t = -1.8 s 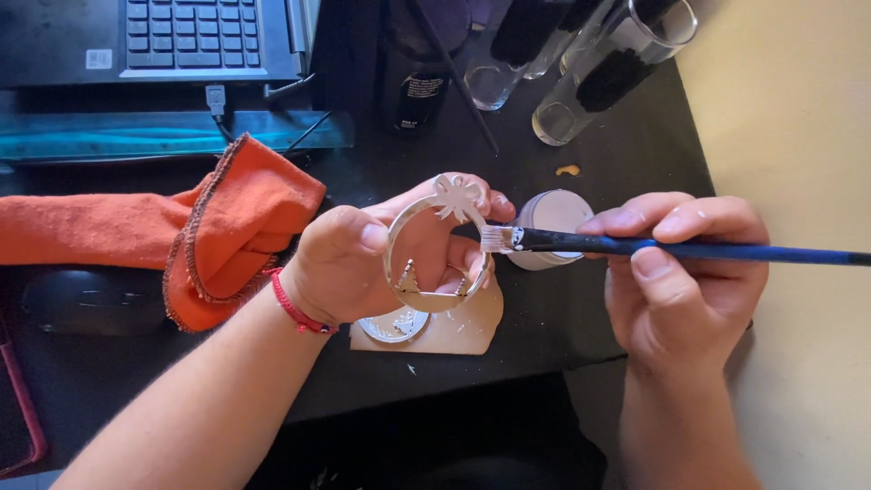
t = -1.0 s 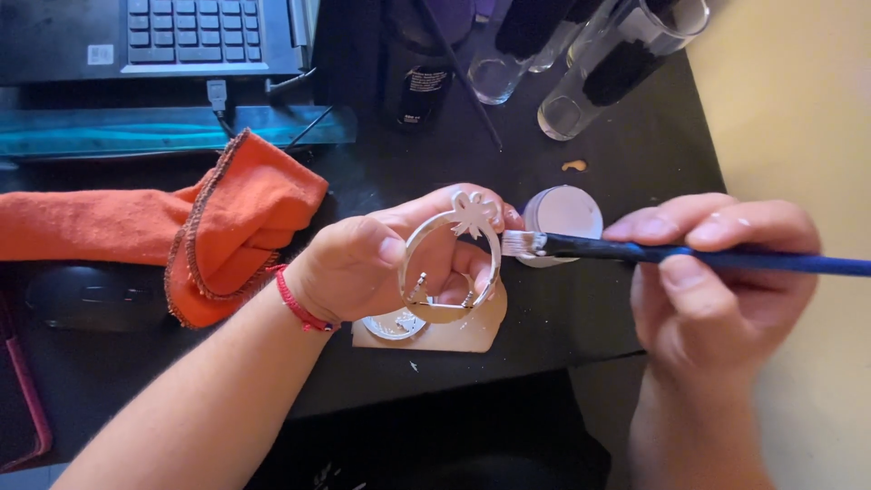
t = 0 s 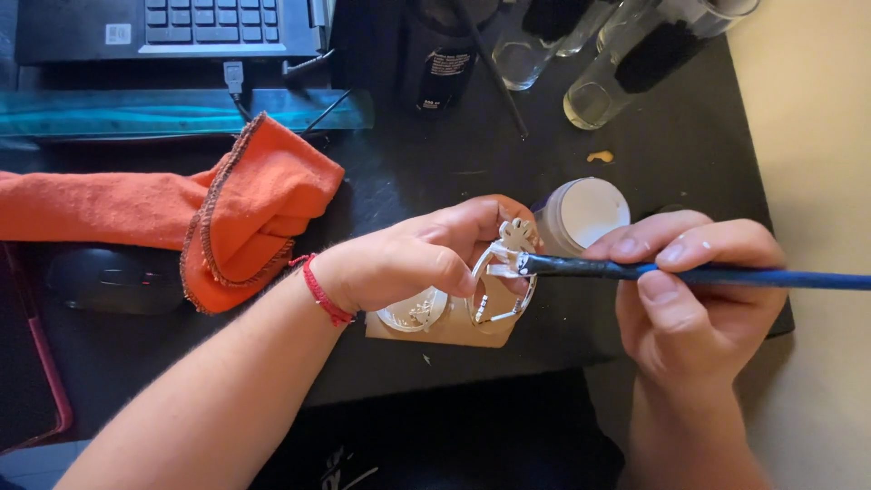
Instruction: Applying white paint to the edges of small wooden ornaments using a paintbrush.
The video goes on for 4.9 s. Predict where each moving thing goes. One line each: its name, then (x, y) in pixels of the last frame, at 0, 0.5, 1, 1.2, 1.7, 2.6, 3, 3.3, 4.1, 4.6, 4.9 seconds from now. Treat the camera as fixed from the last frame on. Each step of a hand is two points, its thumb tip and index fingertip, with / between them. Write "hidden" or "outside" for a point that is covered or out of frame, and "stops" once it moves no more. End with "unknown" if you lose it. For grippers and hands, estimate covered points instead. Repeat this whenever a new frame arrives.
white wooden ring ornament with bow and trees: (502, 276) (500, 253) (504, 249) (504, 245) (507, 245) (513, 213) (510, 217) (505, 216) (498, 221) (513, 236) (512, 237)
blue-handled paintbrush: (694, 275) (775, 281) (710, 311) (710, 322) (698, 343) (815, 262) (757, 342) (736, 347) (748, 266) stops
left hand: (474, 286)/(538, 240) (474, 261)/(526, 212) (481, 259)/(524, 209) (482, 257)/(529, 202) (483, 260)/(533, 202) (499, 251)/(506, 160) (484, 254)/(502, 160) (475, 251)/(498, 160) (461, 250)/(498, 164) (474, 269)/(512, 181) (471, 270)/(511, 184)
right hand: (651, 276)/(677, 257) (789, 292)/(816, 272) (660, 294)/(708, 286) (675, 302)/(723, 297) (646, 317)/(682, 315) (755, 235)/(768, 239) (735, 337)/(762, 324) (701, 332)/(729, 324) (722, 263)/(744, 255) (720, 268)/(744, 255) (713, 265)/(735, 255)

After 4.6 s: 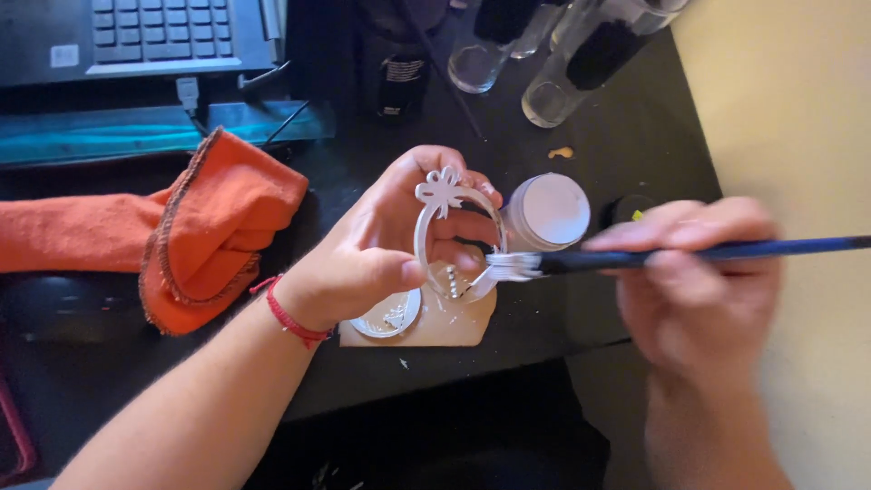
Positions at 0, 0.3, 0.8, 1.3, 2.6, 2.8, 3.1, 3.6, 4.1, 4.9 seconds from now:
blue-handled paintbrush: (687, 253) (687, 254) (724, 257) (700, 283) (741, 279) (697, 249) (673, 242) (808, 292) (792, 305) (693, 254)
left hand: (421, 272)/(459, 184) (418, 273)/(458, 188) (414, 273)/(460, 191) (421, 276)/(467, 189) (424, 267)/(466, 185) (419, 263)/(461, 176) (417, 260)/(456, 172) stops
right hand: (660, 253)/(680, 239) (654, 251)/(672, 239) (721, 258)/(752, 243) (663, 272)/(684, 259) (703, 307)/(682, 310) (656, 262)/(593, 275) (614, 231)/(585, 229) (751, 262)/(738, 248) (860, 331)/(761, 284) (609, 227)/(625, 234)

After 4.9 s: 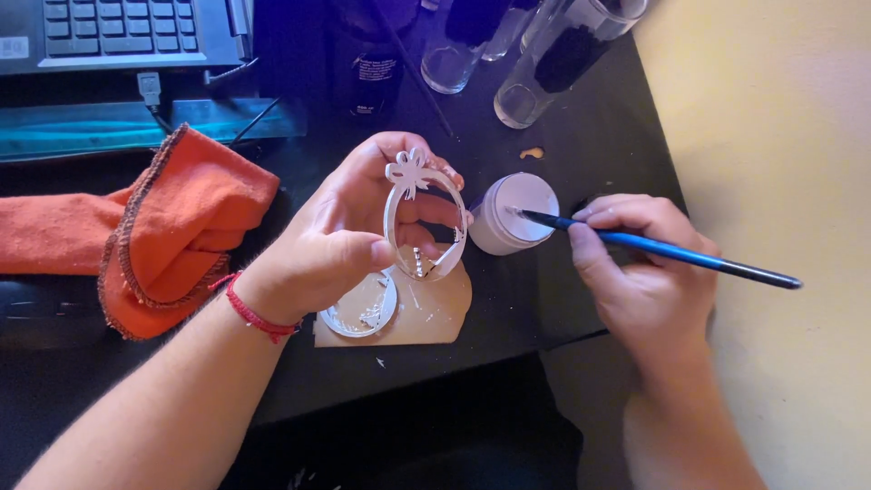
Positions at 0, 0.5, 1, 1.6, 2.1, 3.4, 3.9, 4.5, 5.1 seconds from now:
white wooden ring ornament with bow and trees: (425, 219) (426, 219) (426, 218) (434, 219) (431, 212) (427, 218) (429, 223) (429, 227) (437, 234)
blue-handled paintbrush: (653, 246) (710, 237) (678, 260) (688, 238) (655, 347) (605, 356) (616, 329) (609, 326) (611, 314)
left hand: (388, 250)/(426, 163) (390, 247)/(427, 161) (395, 246)/(429, 164) (418, 246)/(440, 172) (405, 238)/(432, 158) (400, 246)/(432, 166) (401, 255)/(438, 172) (400, 256)/(437, 173) (417, 265)/(447, 184)
right hand: (576, 221)/(591, 227) (712, 222)/(731, 223) (653, 251)/(677, 242) (677, 228)/(700, 230) (654, 362)/(681, 343) (570, 351)/(586, 335) (606, 334)/(631, 318) (582, 321)/(596, 308) (601, 302)/(615, 295)

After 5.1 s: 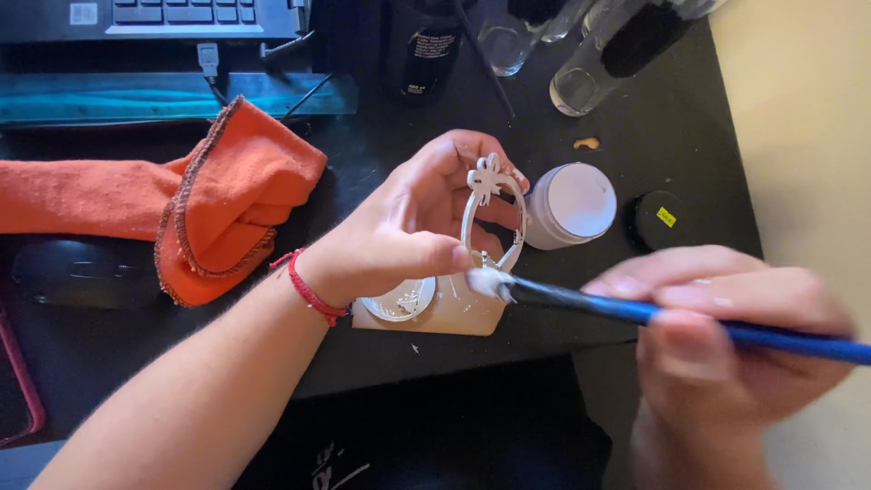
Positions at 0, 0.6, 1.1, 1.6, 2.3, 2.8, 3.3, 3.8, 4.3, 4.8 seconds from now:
white wooden ring ornament with bow and trees: (493, 222) (495, 223) (496, 224) (507, 233) (505, 244) (435, 143) (415, 137) (260, 279) (283, 300) (301, 290)
blue-handled paintbrush: (687, 323) (697, 324) (685, 334) (687, 321) (737, 304) (683, 299) (618, 294) (527, 257) (509, 256) (519, 253)
left hand: (471, 252)/(505, 169) (476, 257)/(507, 174) (479, 255)/(508, 175) (488, 270)/(518, 212) (484, 279)/(518, 214) (396, 166)/(439, 82) (363, 157)/(420, 72) (217, 329)/(244, 210) (238, 339)/(285, 239) (254, 328)/(298, 232)
right hand: (677, 308)/(692, 302) (670, 301)/(703, 303) (640, 302)/(658, 310) (653, 293)/(672, 296) (762, 298)/(776, 338) unknown

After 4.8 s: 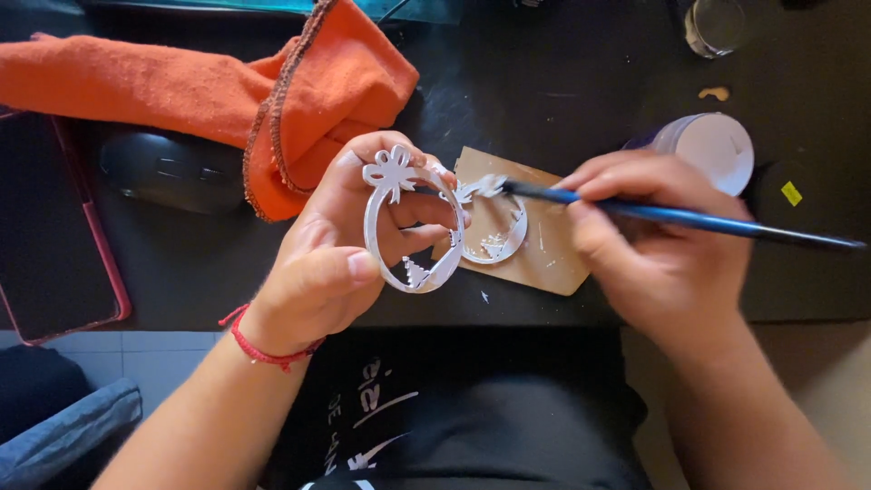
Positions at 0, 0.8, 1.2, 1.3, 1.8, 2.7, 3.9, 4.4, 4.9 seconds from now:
white wooden ring ornament with bow and trees: (414, 223) (434, 237) (453, 251) (491, 255) (605, 249) (654, 346) (649, 402) (711, 445) (705, 451)
blue-handled paintbrush: (660, 215) (664, 224) outside outside outside outside outside outside outside
left hand: (372, 260)/(409, 157) (398, 272)/(424, 172) (430, 298)/(439, 165) (474, 307)/(469, 162) (601, 303)/(577, 165) (608, 375)/(666, 233) (589, 435)/(672, 274) outside/(708, 294) outside/(708, 302)
right hand: (574, 196)/(584, 196) (582, 203)/(594, 202) outside outside outside outside outside outside outside

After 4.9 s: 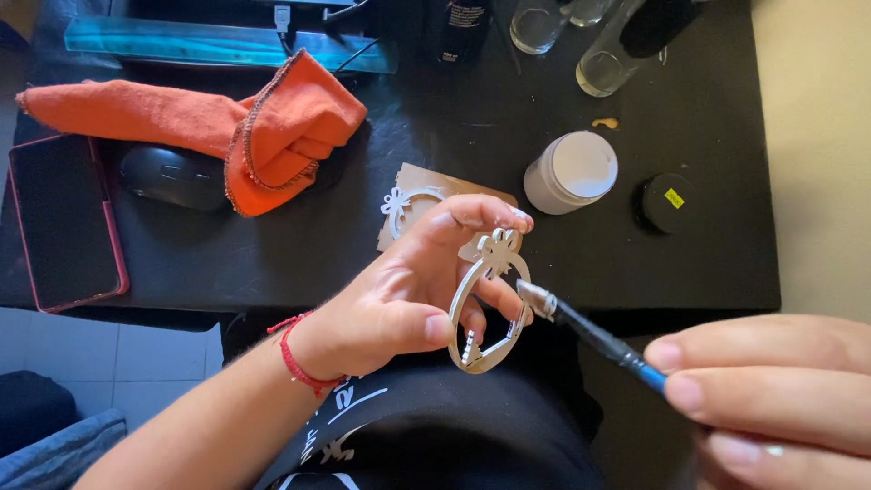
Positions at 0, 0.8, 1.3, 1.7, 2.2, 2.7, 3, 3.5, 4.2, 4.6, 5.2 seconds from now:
white wooden ring ornament with bow and trees: (489, 304) (488, 333) (484, 320) (484, 311) (485, 315) (480, 311) (479, 309) (482, 316) (474, 317) (471, 316) (463, 324)
blue-handled paintbrush: (674, 391) (681, 417) (717, 407) (665, 435) (674, 426) (670, 423) (639, 443) (668, 376) (708, 326) (713, 337) (631, 458)
left hand: (451, 329)/(511, 224) (442, 357)/(516, 255) (439, 351)/(490, 234) (447, 362)/(460, 225) (448, 362)/(465, 229) (443, 356)/(461, 225) (440, 353)/(459, 228) (448, 363)/(453, 243) (448, 377)/(430, 255) (441, 379)/(424, 250) (432, 390)/(407, 257)
right hand: (664, 428)/(674, 392) (699, 485)/(702, 449) (794, 439)/(732, 363) (711, 463)/(731, 447) (733, 462)/(743, 439) (716, 466)/(735, 445) (660, 468)/(676, 461) (741, 397)/(729, 363) (754, 300)/(750, 303) (701, 331)/(760, 327) outside/(681, 472)

